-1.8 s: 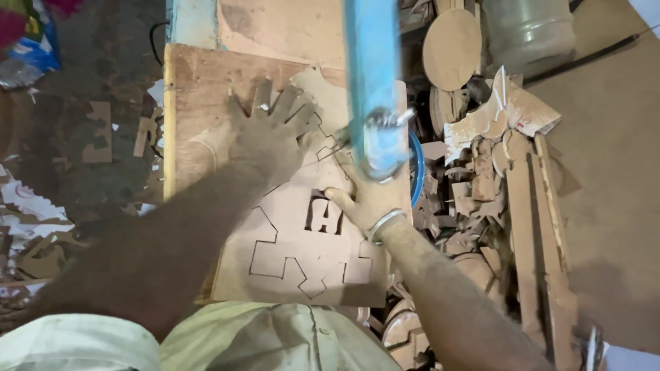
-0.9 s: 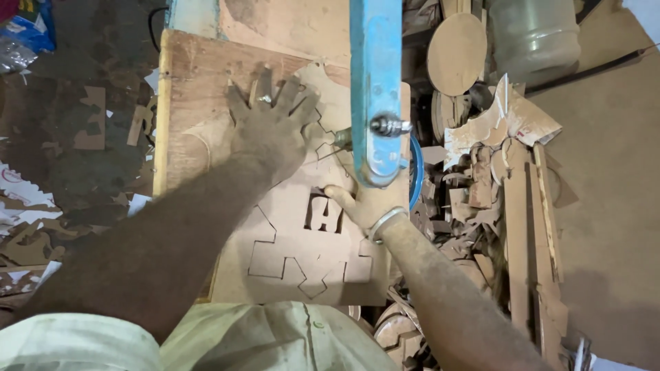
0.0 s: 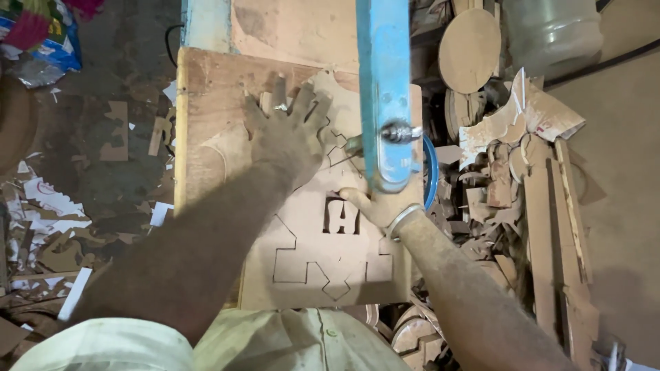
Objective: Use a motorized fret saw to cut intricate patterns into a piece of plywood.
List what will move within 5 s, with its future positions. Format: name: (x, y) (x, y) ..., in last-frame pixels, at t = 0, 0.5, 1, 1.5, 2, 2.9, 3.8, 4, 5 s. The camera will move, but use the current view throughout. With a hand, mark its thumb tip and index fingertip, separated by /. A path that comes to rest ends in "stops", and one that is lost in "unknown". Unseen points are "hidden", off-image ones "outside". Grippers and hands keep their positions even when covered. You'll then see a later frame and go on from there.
left hand: (327, 127)/(325, 95) (325, 126)/(323, 93) (327, 126)/(323, 92) (328, 124)/(323, 92) (326, 125)/(318, 92) (321, 141)/(322, 109) (321, 139)/(324, 104) stops

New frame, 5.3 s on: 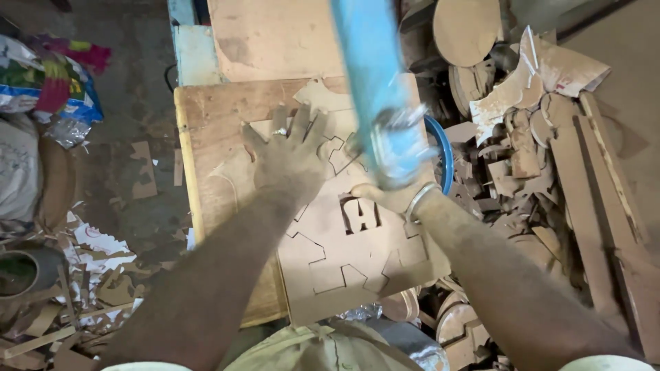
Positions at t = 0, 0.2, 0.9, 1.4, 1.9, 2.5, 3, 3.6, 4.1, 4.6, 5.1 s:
stack of plywood sheets with cut pattern: (354, 209) (353, 212) (352, 210) (352, 210) (352, 206) (326, 211) (308, 211) (315, 222) (301, 202) (300, 189) (296, 179)
left hand: (325, 146)/(321, 113) (327, 145)/(322, 112) (325, 145)/(323, 110) (326, 143)/(325, 111) (316, 168)/(298, 140) (328, 200)/(312, 145) (316, 187)/(310, 129) (316, 202)/(308, 157) (302, 180)/(298, 145) (301, 171)/(303, 136) (313, 161)/(311, 128)
right hand: (353, 192)/(369, 135) (355, 201)/(356, 151) (353, 195)/(363, 145) (353, 195)/(360, 156) (357, 147)/(361, 117) (369, 165)/(379, 149) (373, 198)/(387, 163) (385, 208)/(392, 193) (373, 227)/(387, 201) (362, 136)/(364, 117) (377, 166)/(388, 148)

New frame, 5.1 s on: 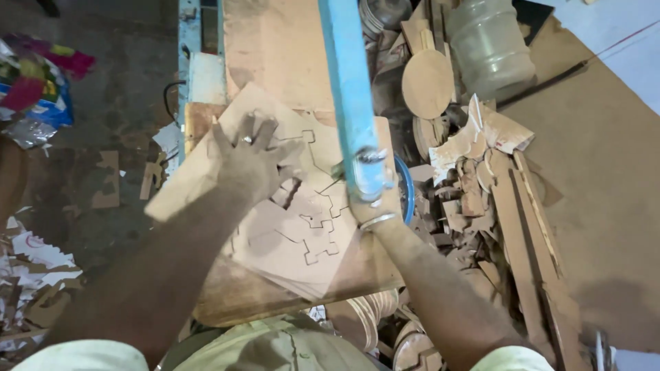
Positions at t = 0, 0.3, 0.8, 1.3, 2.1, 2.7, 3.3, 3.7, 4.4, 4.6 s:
stack of plywood sheets with cut pattern: (278, 188) (294, 174) (306, 179) (302, 180) (300, 179) (292, 185) stops
left hand: (297, 171)/(297, 143) (324, 164)/(310, 121) (306, 186)/(311, 142) (302, 192)/(301, 151) (296, 195)/(293, 154) (255, 144)/(229, 111) (280, 203)/(250, 145) (281, 200)/(253, 145) (280, 200)/(248, 145) (279, 199)/(246, 144)
right hand: (350, 182)/(359, 168) (344, 234)/(363, 219) (336, 226)/(351, 203) (344, 218)/(350, 202) (347, 217)/(349, 202) (351, 205)/(351, 187) (358, 204)/(360, 185) (354, 208)/(358, 186) (350, 209)/(351, 194) (349, 205)/(346, 194)

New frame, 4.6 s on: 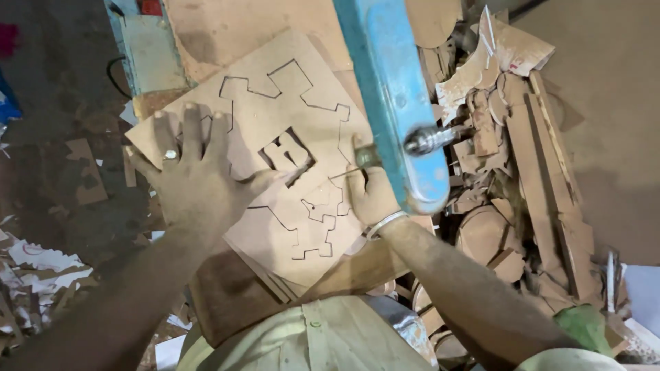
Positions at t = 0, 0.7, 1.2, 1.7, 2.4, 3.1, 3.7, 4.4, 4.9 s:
stack of plywood sheets with cut pattern: (283, 160) (276, 159) (276, 160) (270, 158) (265, 163) (284, 145) (283, 145) (274, 146) (271, 145)
left hand: (271, 178)/(218, 116) (268, 178)/(215, 113) (271, 180)/(219, 124) (267, 181)/(220, 132) (267, 193)/(226, 148) (269, 154)/(256, 97) (268, 153)/(252, 99) (264, 160)/(242, 106) (259, 162)/(234, 110)
right hand: (353, 169)/(348, 155) (347, 165)/(347, 135) (348, 155)/(346, 123) (354, 143)/(350, 116) (347, 146)/(344, 119) (345, 168)/(351, 155) (342, 165)/(345, 135) (338, 155)/(342, 153) (338, 149)/(342, 154)

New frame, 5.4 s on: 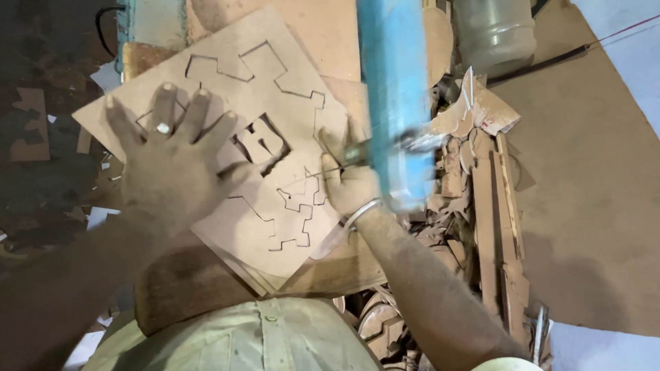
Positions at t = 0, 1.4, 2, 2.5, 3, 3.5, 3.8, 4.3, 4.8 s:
stack of plywood sheets with cut pattern: (256, 147) (243, 159) (238, 160) (235, 156) (252, 141) (256, 132) (241, 128) (237, 129) (235, 132)
left hand: (249, 166)/(233, 115) (246, 195)/(222, 147) (253, 200)/(226, 155) (249, 195)/(222, 155) (248, 159)/(230, 113) (250, 146)/(245, 97) (243, 171)/(240, 107) stops
right hand: (323, 162)/(322, 134) (364, 131)/(331, 104) (323, 137)/(327, 114) (314, 130)/(300, 108) (322, 148)/(331, 115) (322, 155)/(321, 134) (314, 147)/(313, 128) (313, 141)/(315, 125) (318, 183)/(320, 171)

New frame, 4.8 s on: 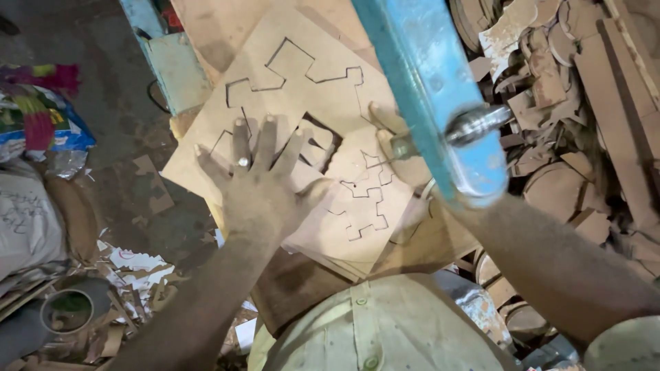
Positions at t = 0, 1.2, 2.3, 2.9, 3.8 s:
stack of plywood sheets with cut pattern: (308, 145) (296, 143) (295, 139) (292, 140) (300, 186)
left hand: (331, 188)/(303, 131) (310, 186)/(279, 135) (313, 182)/(279, 134) (313, 179)/(276, 131) (309, 153)/(289, 92)
right hand: (401, 158)/(400, 144) (415, 192)/(416, 178) (405, 190)/(411, 178) (374, 154)/(385, 141) (374, 137)/(363, 104)

